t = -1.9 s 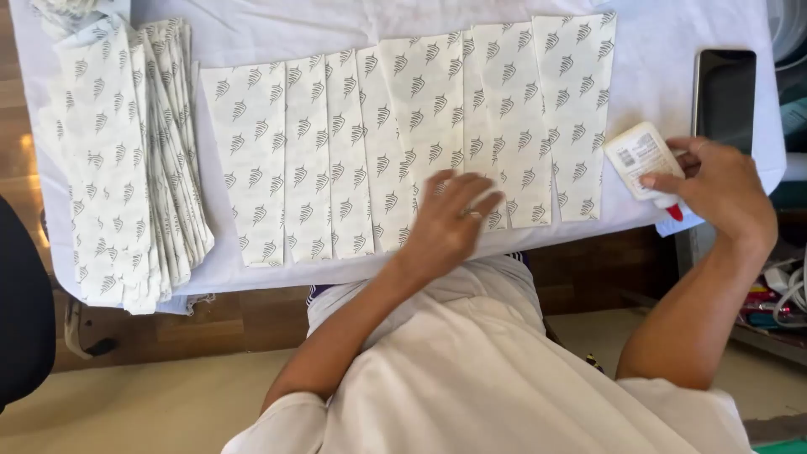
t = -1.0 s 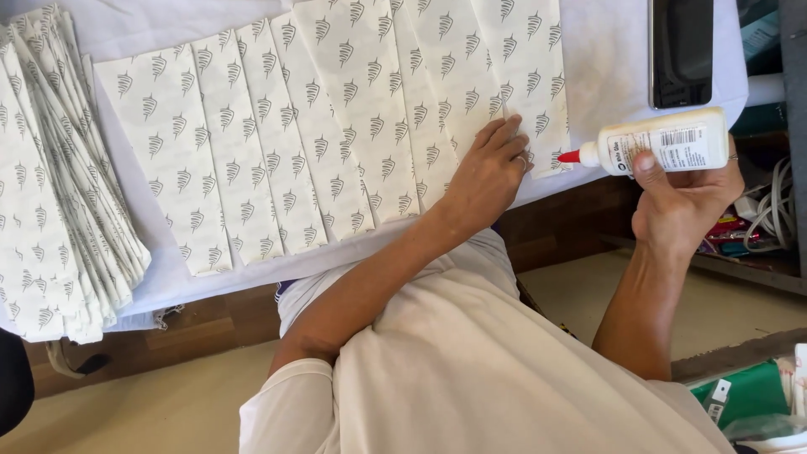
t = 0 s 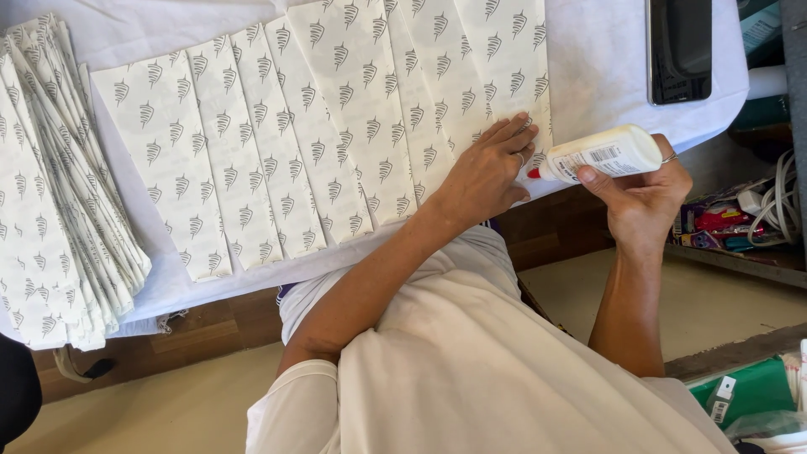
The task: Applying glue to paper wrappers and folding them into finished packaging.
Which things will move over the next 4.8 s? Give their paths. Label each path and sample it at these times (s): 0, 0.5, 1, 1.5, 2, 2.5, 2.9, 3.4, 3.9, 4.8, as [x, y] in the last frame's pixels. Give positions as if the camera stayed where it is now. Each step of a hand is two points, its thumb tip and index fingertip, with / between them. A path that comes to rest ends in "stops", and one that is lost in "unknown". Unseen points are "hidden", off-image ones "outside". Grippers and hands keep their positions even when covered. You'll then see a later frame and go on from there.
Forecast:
white glue bottle with red tip: [601, 156] [591, 158] [597, 155] [603, 155] [598, 155] [656, 146] [575, 161] [554, 168] [535, 171] [522, 175]
left hand: [522, 196]/[532, 146] [522, 195]/[528, 148] [533, 191]/[530, 146] [525, 155]/[531, 148] [507, 157]/[533, 144] [516, 153]/[534, 144] [479, 200]/[474, 178] [484, 205]/[475, 178] [460, 178]/[478, 173] [434, 216]/[431, 196]
right hand: [579, 167]/[614, 151] [572, 169]/[603, 150] [578, 166]/[610, 148] [586, 164]/[619, 147] [582, 162]/[614, 142] [647, 152]/[677, 118] [563, 173]/[589, 152] [536, 181]/[562, 160] [520, 185]/[548, 163] [512, 187]/[533, 165]

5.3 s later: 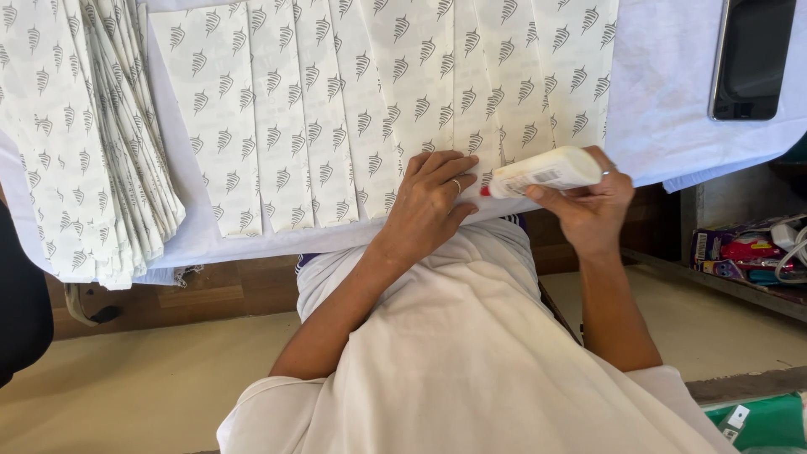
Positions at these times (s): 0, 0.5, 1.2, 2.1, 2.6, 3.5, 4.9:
white glue bottle with red tip: [546, 173] [524, 174] [571, 171] [582, 163] [499, 180] [474, 184] [450, 181]
left hand: [474, 205]/[473, 178] [461, 180]/[473, 176] [475, 190]/[473, 174] [435, 174]/[446, 173] [427, 219]/[423, 189] [412, 195]/[424, 188] [370, 221]/[367, 202]
right hand: [532, 187]/[554, 166] [511, 189]/[534, 168] [557, 184]/[589, 160] [567, 174]/[595, 152] [491, 199]/[511, 174] [469, 201]/[488, 178] [444, 199]/[460, 173]

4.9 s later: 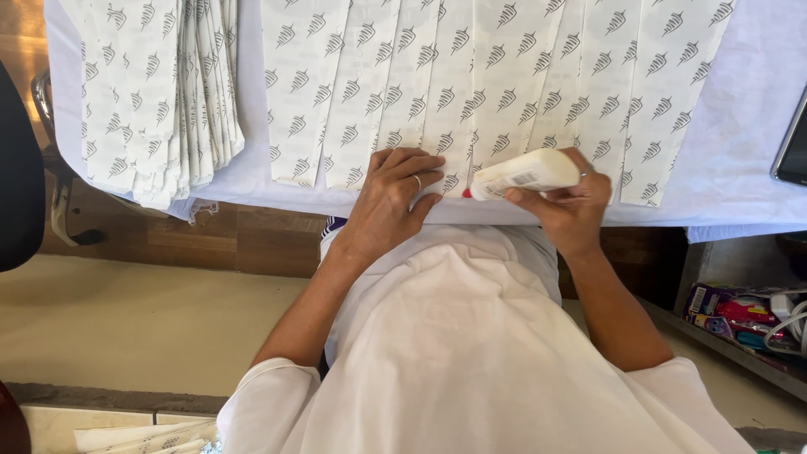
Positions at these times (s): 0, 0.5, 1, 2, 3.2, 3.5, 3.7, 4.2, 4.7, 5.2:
white glue bottle with red tip: [523, 175] [487, 181] [515, 170] [462, 171] [457, 173] [449, 162] [402, 165] [373, 164] [375, 165] [405, 159]
left hand: [437, 196]/[441, 176] [426, 184]/[442, 176] [390, 172]/[396, 170] [381, 193]/[386, 170] [365, 181]/[389, 174] [331, 172]/[336, 165] [335, 184]/[332, 168] [329, 200]/[330, 169] [327, 182]/[331, 168] [300, 177]/[323, 172]
right hand: [512, 191]/[535, 170] [479, 197]/[501, 175] [506, 186]/[531, 161] [460, 189]/[479, 167] [452, 191]/[471, 166] [445, 177]/[463, 152] [397, 182]/[414, 154] [367, 184]/[381, 157] [371, 184]/[387, 159] [400, 177]/[414, 151]

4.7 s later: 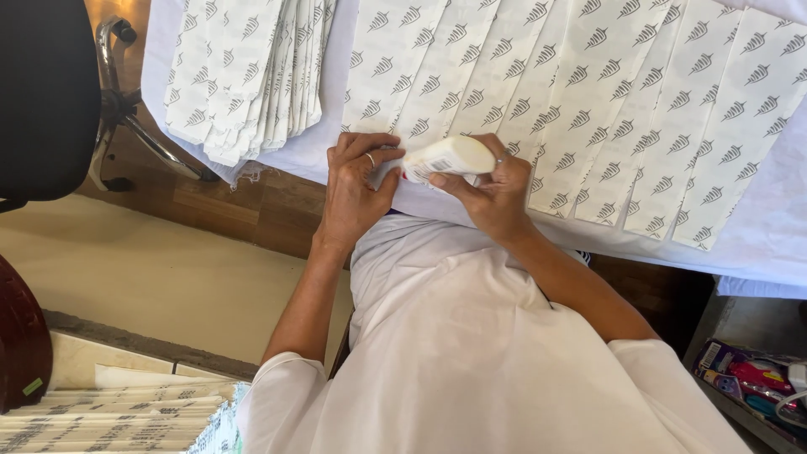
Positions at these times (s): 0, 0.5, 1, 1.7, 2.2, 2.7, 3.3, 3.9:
white glue bottle with red tip: [448, 160] [475, 160] [398, 136] [399, 135] [387, 132] [397, 138] [398, 136] [725, 124]
left hand: [396, 168]/[404, 155] [375, 159]/[399, 157] [342, 160]/[343, 142] [341, 162]/[341, 141] [342, 160]/[342, 142] [334, 160]/[341, 144] [323, 163]/[343, 146] [371, 146]/[388, 124]
right hand: [440, 177]/[460, 156] [466, 176]/[485, 154] [389, 157]/[405, 131] [388, 153]/[405, 126] [373, 151]/[389, 124] [389, 158]/[404, 133] [389, 159]/[406, 133] [711, 133]/[779, 102]

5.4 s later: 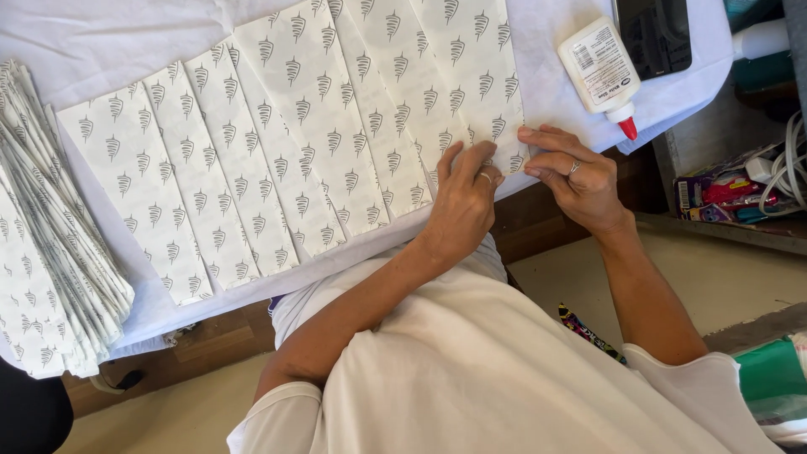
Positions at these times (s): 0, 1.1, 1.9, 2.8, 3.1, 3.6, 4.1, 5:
white patterned paper wrapper: [478, 69] [474, 76] [460, 81] [498, 76] stops
left hand: [497, 174]/[491, 176] [496, 171]/[490, 157] [470, 189]/[477, 171] [450, 201]/[452, 189] [443, 199]/[443, 194] [451, 199]/[447, 195] [449, 188]/[443, 194] [454, 185]/[443, 180]
right hand: [522, 167]/[520, 166] [513, 156]/[528, 147] [515, 152]/[503, 143] [476, 194]/[471, 178] [474, 189]/[473, 183] [482, 187]/[478, 185] [473, 177]/[481, 179] [473, 171]/[474, 161]

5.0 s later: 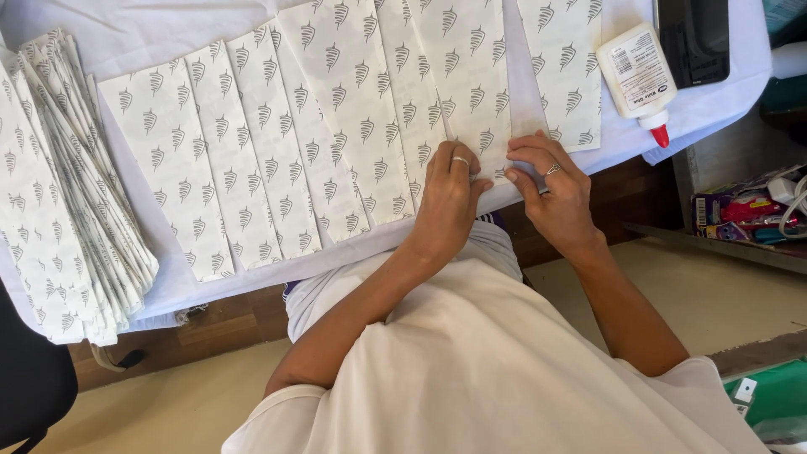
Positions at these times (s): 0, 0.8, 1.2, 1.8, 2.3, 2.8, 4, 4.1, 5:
white patterned paper wrapper: [468, 79] [470, 80] [521, 67] stops
white patterned paper wrapper: [412, 97] [412, 97] [414, 98] [423, 102] [424, 102] [420, 103] [426, 101] [449, 87] [454, 89]
white patterned paper wrapper: [357, 107] [357, 107] [357, 107] [357, 107] [357, 107] [357, 107] [368, 108] [387, 97] [391, 112]
left hand: [483, 180]/[474, 174] [448, 202]/[448, 189] [426, 207]/[422, 198] [437, 216]/[435, 216] [435, 203]/[431, 208] [427, 207]/[426, 197] [439, 225]/[411, 183] [450, 220]/[426, 176] [415, 216]/[411, 216]
right hand: [506, 166]/[508, 156] [488, 182]/[472, 160] [463, 201]/[452, 174] [469, 206]/[464, 200] [459, 192]/[468, 194] [462, 186]/[467, 183] [447, 208]/[431, 174] [463, 197]/[451, 160] [442, 210]/[445, 207]

